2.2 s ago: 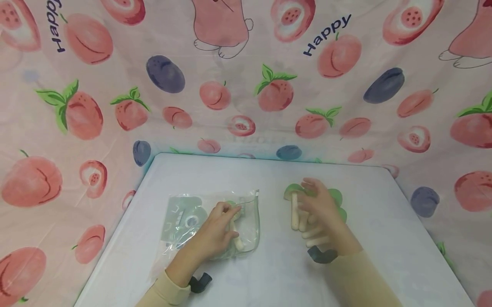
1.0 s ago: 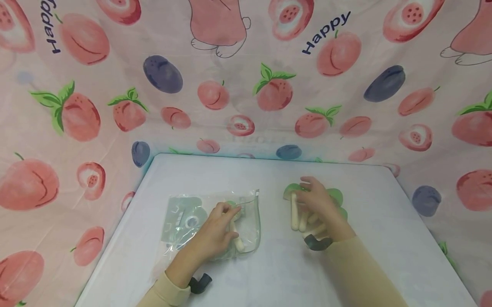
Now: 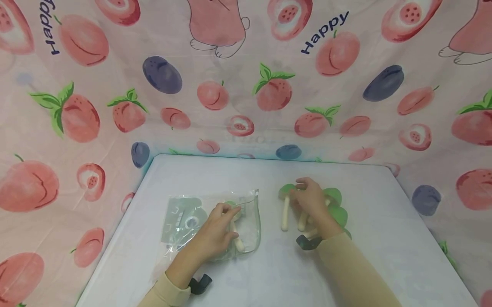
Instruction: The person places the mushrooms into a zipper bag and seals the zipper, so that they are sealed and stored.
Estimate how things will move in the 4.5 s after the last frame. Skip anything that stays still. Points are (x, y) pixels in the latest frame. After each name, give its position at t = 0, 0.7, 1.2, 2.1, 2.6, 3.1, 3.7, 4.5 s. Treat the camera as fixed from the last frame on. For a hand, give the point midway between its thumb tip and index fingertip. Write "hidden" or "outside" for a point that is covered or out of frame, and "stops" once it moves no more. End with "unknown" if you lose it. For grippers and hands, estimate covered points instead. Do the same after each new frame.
green-capped toy mushroom: (286, 205) (285, 205) (284, 205) (273, 211) (265, 214) (258, 218) (253, 221) (248, 222)
right hand: (295, 185) (290, 188) (287, 189) (279, 193) (274, 198) (271, 205) (265, 208) (260, 208)

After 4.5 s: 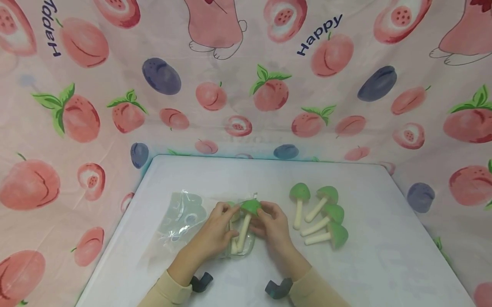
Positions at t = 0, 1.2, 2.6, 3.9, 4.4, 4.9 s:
green-capped toy mushroom: (247, 221) (245, 220) (241, 220) (238, 220) stops

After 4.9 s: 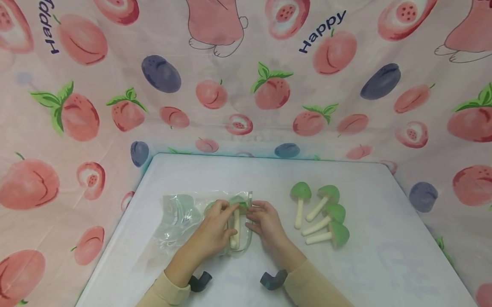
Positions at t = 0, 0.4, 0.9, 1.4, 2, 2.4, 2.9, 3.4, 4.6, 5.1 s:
green-capped toy mushroom: (237, 217) (233, 217) (230, 216) stops
right hand: (253, 208) (250, 206) (247, 209) (245, 211) (248, 210) (249, 210) (247, 211) (250, 209) (272, 202) (287, 195)

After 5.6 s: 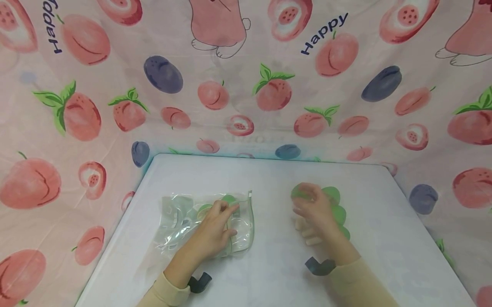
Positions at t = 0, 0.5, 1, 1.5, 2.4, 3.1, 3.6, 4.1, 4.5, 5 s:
green-capped toy mushroom: (301, 202) (301, 202) (301, 202) (301, 202) (299, 203) (298, 205) (294, 206) (283, 209) (275, 212) (265, 214)
right hand: (299, 191) (306, 189) (310, 188) (312, 188) (307, 188) (303, 189) (299, 192) (289, 195) (281, 197) (274, 198)

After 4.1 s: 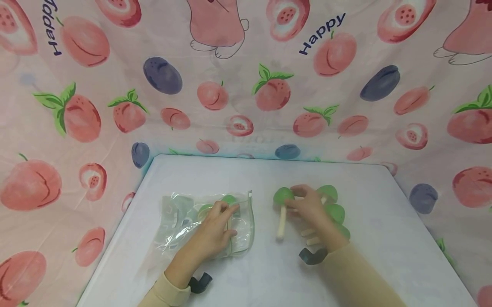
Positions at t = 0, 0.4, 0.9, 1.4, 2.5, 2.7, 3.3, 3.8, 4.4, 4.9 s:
green-capped toy mushroom: (283, 209) (274, 211) (265, 214) (259, 212) (246, 223) (245, 223) (243, 224) (243, 224) (241, 225) (238, 224)
right hand: (289, 195) (281, 196) (274, 198) (270, 201) (256, 212) (256, 212) (255, 213) (260, 210) (257, 210) (255, 209)

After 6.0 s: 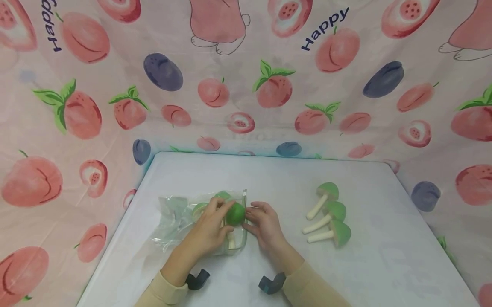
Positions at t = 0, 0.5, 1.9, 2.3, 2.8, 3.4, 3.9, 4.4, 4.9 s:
right hand: (252, 207) (248, 206) (247, 208) (246, 207) (244, 207) (247, 207) (254, 206) (266, 207) (283, 206)

